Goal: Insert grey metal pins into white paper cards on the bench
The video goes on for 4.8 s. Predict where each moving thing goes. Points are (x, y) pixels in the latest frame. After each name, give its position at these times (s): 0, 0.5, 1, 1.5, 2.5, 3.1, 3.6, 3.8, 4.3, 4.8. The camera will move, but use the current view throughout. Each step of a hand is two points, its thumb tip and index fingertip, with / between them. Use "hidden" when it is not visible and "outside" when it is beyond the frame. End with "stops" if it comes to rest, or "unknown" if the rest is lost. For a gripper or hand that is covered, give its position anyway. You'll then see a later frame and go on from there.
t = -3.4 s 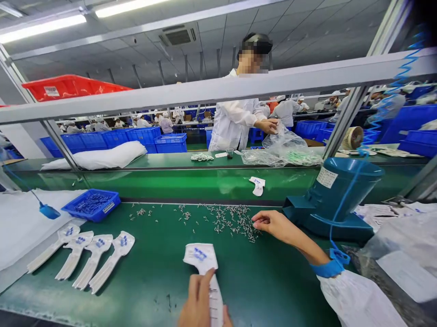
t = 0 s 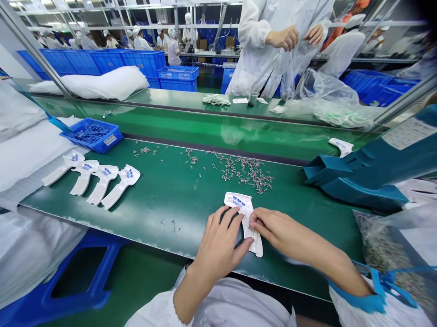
small grey metal pins: (250, 225) (249, 226) (254, 217) (249, 227) (261, 226) (255, 224) (253, 226) (252, 225) (251, 225) hidden
left hand: (250, 240)/(247, 217) (251, 240)/(247, 216) (217, 212)/(220, 205) (247, 229)/(250, 228) (254, 239)/(250, 222) (244, 236)/(250, 224) (245, 238)/(248, 218) stops
right hand: (251, 222)/(253, 231) (252, 222)/(254, 222) (257, 218)/(254, 223) (253, 228)/(247, 228) (264, 227)/(261, 230) (257, 225)/(254, 229) (255, 225)/(254, 233) (254, 225)/(253, 233) (257, 226)/(257, 233) (251, 222)/(257, 220)

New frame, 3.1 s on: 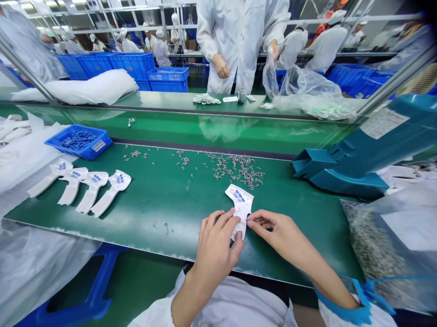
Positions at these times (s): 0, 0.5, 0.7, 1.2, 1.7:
right hand: (248, 222)/(246, 225) (246, 222)/(246, 230) (245, 222)/(245, 230) (249, 222)/(249, 229) (241, 219)/(248, 216)

